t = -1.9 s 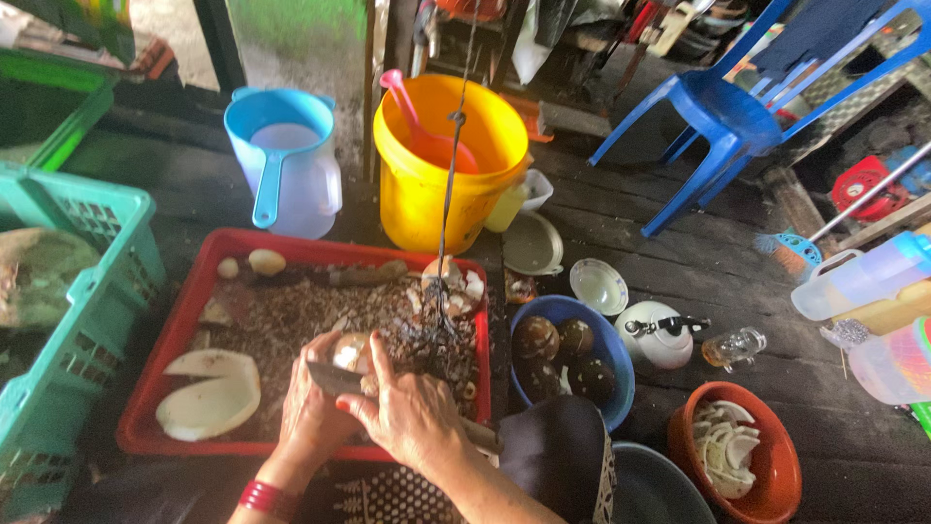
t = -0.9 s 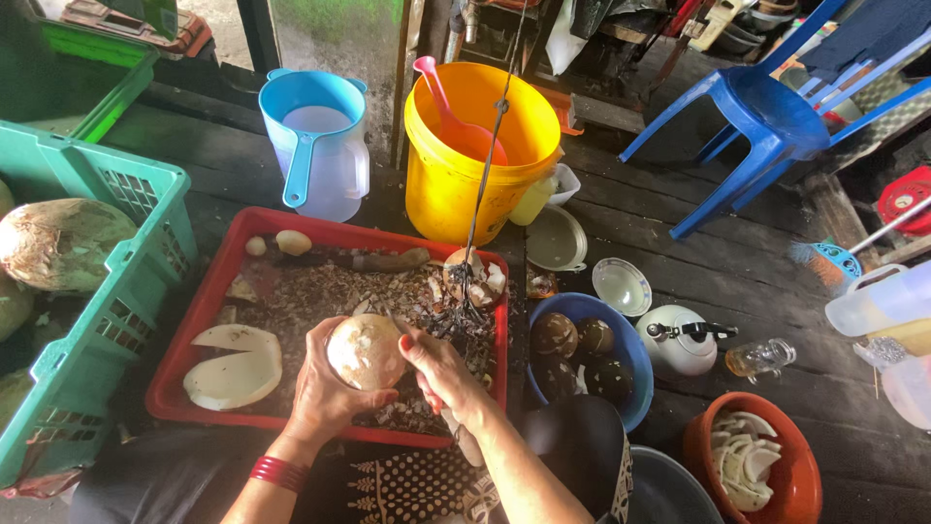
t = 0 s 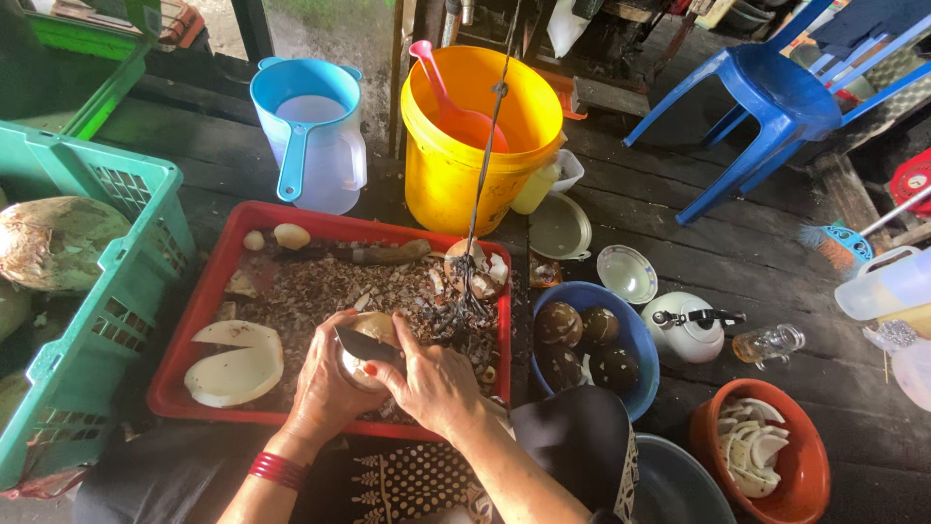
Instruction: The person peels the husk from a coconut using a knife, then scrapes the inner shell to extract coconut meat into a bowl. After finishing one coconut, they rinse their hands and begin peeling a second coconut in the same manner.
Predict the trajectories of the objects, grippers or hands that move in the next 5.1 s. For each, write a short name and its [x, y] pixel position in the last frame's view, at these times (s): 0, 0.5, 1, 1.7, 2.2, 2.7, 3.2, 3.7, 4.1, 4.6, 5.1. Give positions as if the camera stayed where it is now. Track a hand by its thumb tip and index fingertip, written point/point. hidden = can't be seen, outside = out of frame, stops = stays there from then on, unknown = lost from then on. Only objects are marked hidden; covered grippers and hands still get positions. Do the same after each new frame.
large knife with wooden handle: [412, 371] [411, 380] [410, 364] [425, 349] [449, 321] [411, 380] [422, 363] [417, 380] [409, 368] [415, 389] [426, 374]
left hand: [389, 385]/[349, 314] [397, 399]/[351, 315] [401, 389]/[361, 315] [396, 394]/[357, 322] [398, 402]/[343, 318] [386, 400]/[342, 306] [391, 399]/[351, 313] [387, 389]/[343, 304] [388, 392]/[355, 315] [392, 393]/[346, 318] [401, 388]/[336, 323]
right hand: [371, 367]/[405, 313] [373, 370]/[397, 315] [383, 342]/[408, 315] [403, 332]/[420, 302] [428, 322]/[434, 288] [374, 385]/[399, 315] [386, 326]/[393, 306] [364, 364]/[388, 306] [375, 363]/[405, 318] [383, 395]/[414, 327] [389, 361]/[408, 320]

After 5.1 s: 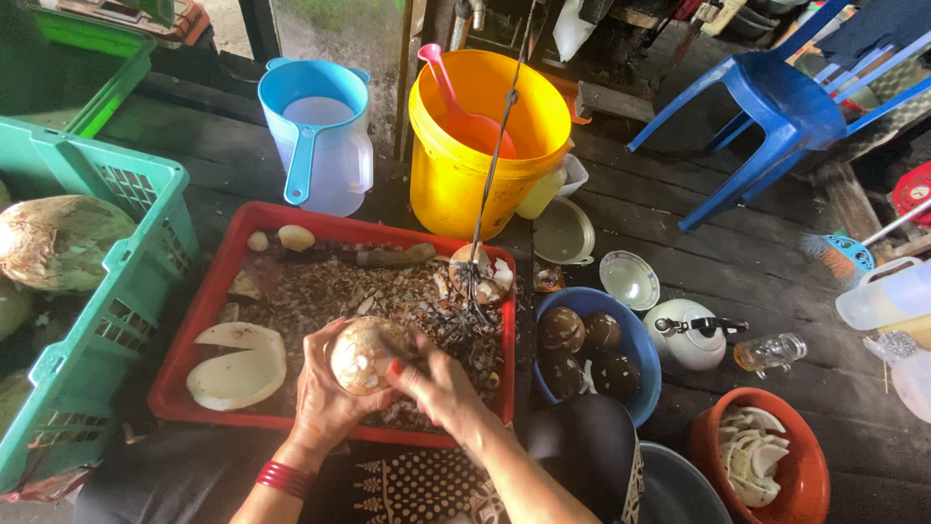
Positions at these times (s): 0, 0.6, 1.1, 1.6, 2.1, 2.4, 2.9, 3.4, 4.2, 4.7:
large knife with wooden handle: [429, 378] [432, 393] [416, 385] [434, 391] [412, 378] [430, 376] [438, 355] [436, 313] stops
left hand: [404, 392]/[339, 326] [405, 393]/[340, 328] [391, 392]/[337, 323] [394, 400]/[338, 325] [385, 399]/[332, 320] [384, 404]/[337, 316] [381, 404]/[318, 317] [383, 399]/[340, 317] [398, 402]/[338, 317] [390, 402]/[362, 313]
right hand: [393, 365]/[410, 323] [405, 326]/[389, 324] [376, 384]/[409, 321] [407, 320]/[396, 309] [378, 357]/[391, 311] [423, 310]/[399, 314] [414, 323]/[419, 304] [444, 335]/[426, 317] [436, 364]/[434, 347] [425, 334]/[415, 308]

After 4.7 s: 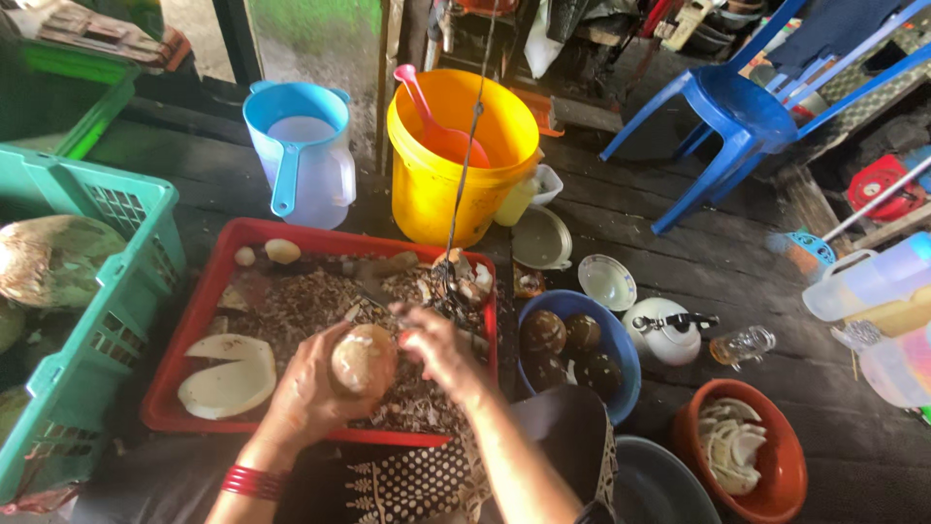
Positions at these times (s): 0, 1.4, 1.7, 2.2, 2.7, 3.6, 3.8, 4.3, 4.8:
thin metal prying tool: [406, 319] [353, 338] [351, 336] [361, 352] [384, 322] [383, 311] [382, 308] [382, 310] hidden
left hand: [378, 402]/[349, 318] [378, 363]/[373, 320] [387, 373]/[381, 327] [389, 379]/[363, 315] [386, 393]/[361, 318] [389, 390]/[364, 317] [387, 390]/[366, 324] [379, 406]/[374, 317] [384, 396]/[368, 319]
right hand: [410, 337]/[401, 313] [381, 342]/[386, 334] [378, 343]/[381, 323] [384, 345]/[380, 330] [398, 332]/[384, 339] [381, 329]/[374, 338] [386, 327]/[378, 334] [408, 319]/[379, 330] [381, 328]/[373, 337]

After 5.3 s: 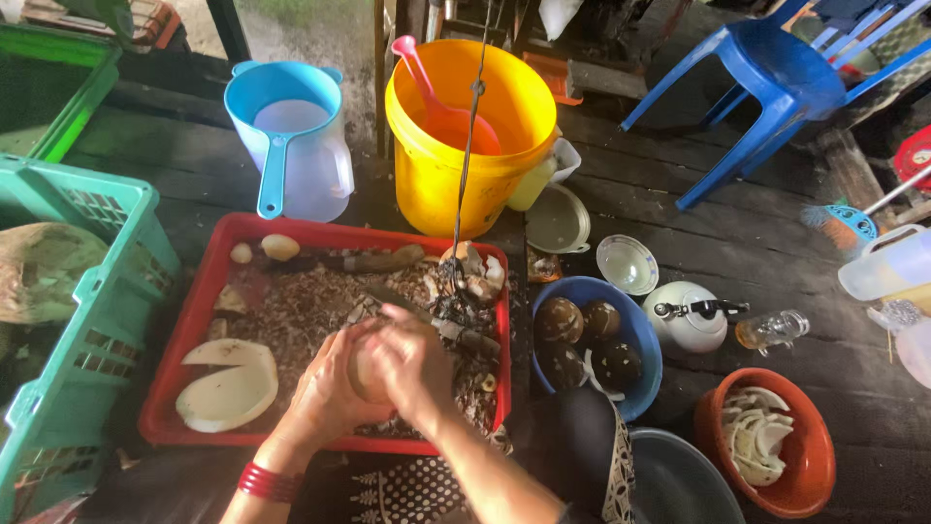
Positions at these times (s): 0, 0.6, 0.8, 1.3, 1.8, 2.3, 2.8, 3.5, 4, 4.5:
thin metal prying tool: hidden hidden hidden [415, 316] [357, 349] [392, 322] [351, 366] [355, 359] [396, 316] [398, 315]
left hand: [393, 410]/[373, 323] [395, 399]/[380, 329] [394, 407]/[384, 330] [396, 410]/[356, 323] [407, 392]/[394, 347] [398, 410]/[350, 326] [399, 388]/[381, 338] [400, 387]/[386, 332] [392, 423]/[375, 332] [404, 410]/[375, 331]
right hand: [388, 347]/[381, 338] [393, 343]/[387, 336] [402, 334]/[391, 334] [414, 346]/[397, 346] [398, 353]/[398, 346] [413, 346]/[394, 353] [385, 360]/[381, 346] [391, 361]/[387, 358] [408, 342]/[392, 346] [402, 340]/[388, 346]

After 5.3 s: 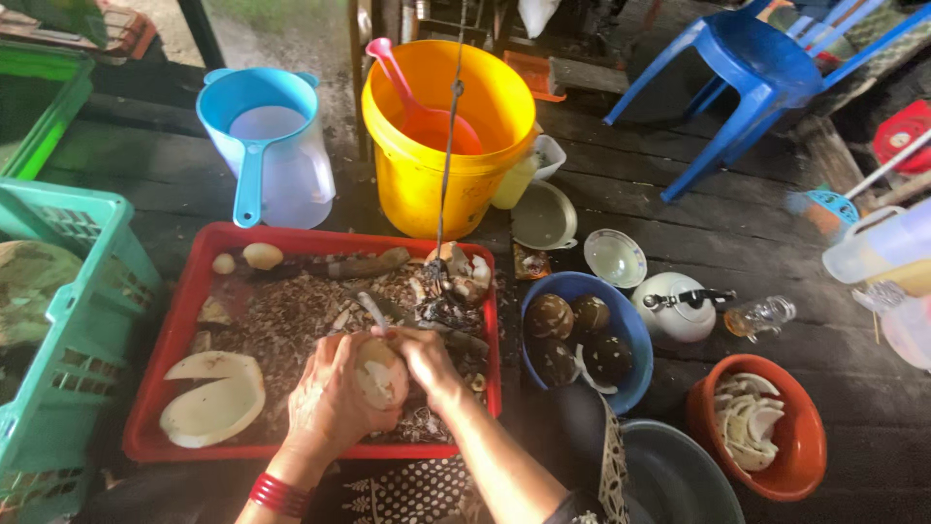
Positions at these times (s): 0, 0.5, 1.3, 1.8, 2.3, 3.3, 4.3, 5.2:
thin metal prying tool: [378, 316] [389, 308] [331, 365] [355, 373] [386, 305] [401, 344] [393, 307] [392, 301]
left hand: [393, 414]/[370, 329] [386, 411]/[355, 326] [390, 383]/[368, 324] [385, 371]/[363, 318] [398, 400]/[365, 328] [389, 392]/[369, 326] [385, 397]/[365, 333] [390, 408]/[358, 317]
right hand: [387, 342]/[370, 338] [397, 344]/[387, 344] [367, 359]/[366, 335] [381, 366]/[384, 362] [385, 348]/[402, 314] [392, 351]/[389, 348] [408, 322]/[389, 322] [403, 325]/[388, 326]

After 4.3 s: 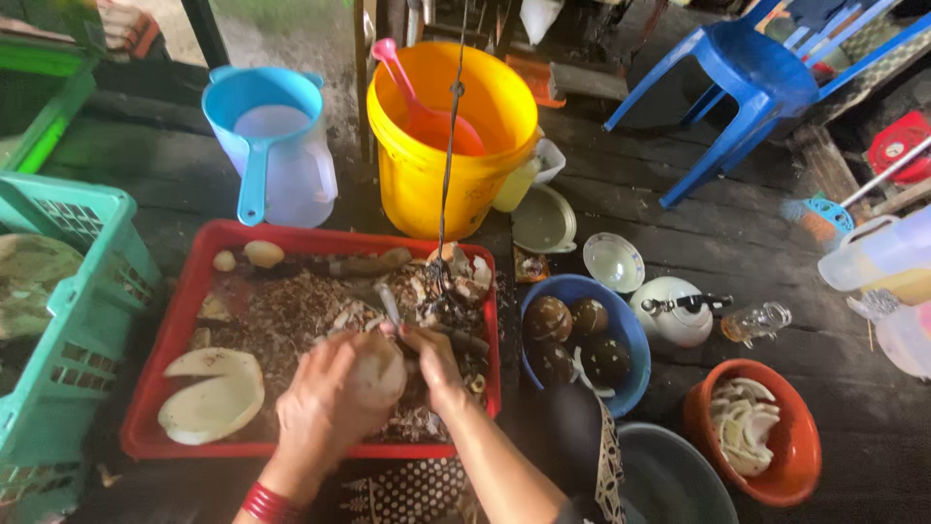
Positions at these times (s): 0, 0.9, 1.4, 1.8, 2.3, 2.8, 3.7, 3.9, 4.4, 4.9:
large knife with wooden handle: [422, 327] [422, 327] [422, 327] [422, 327] [422, 327] [422, 327] [421, 327] [428, 342] [420, 371] [391, 411]
thin metal prying tool: [393, 310] [392, 304] [397, 332] [387, 308] hidden hidden hidden hidden hidden hidden
left hand: [385, 399]/[366, 335] [389, 410]/[359, 319] [394, 398]/[357, 335] [377, 408]/[356, 329] [387, 406]/[354, 331] [388, 397]/[362, 333] [385, 431]/[329, 332] [370, 418]/[326, 340] [381, 419]/[334, 329] [382, 398]/[334, 328]
right hand: [408, 325]/[389, 324] [402, 328]/[387, 329] [386, 352]/[387, 346] [400, 326]/[387, 325] [375, 355]/[369, 343] [381, 360]/[379, 358] [456, 341]/[425, 300] [437, 356]/[422, 313] [404, 377]/[404, 339] [356, 420]/[396, 333]

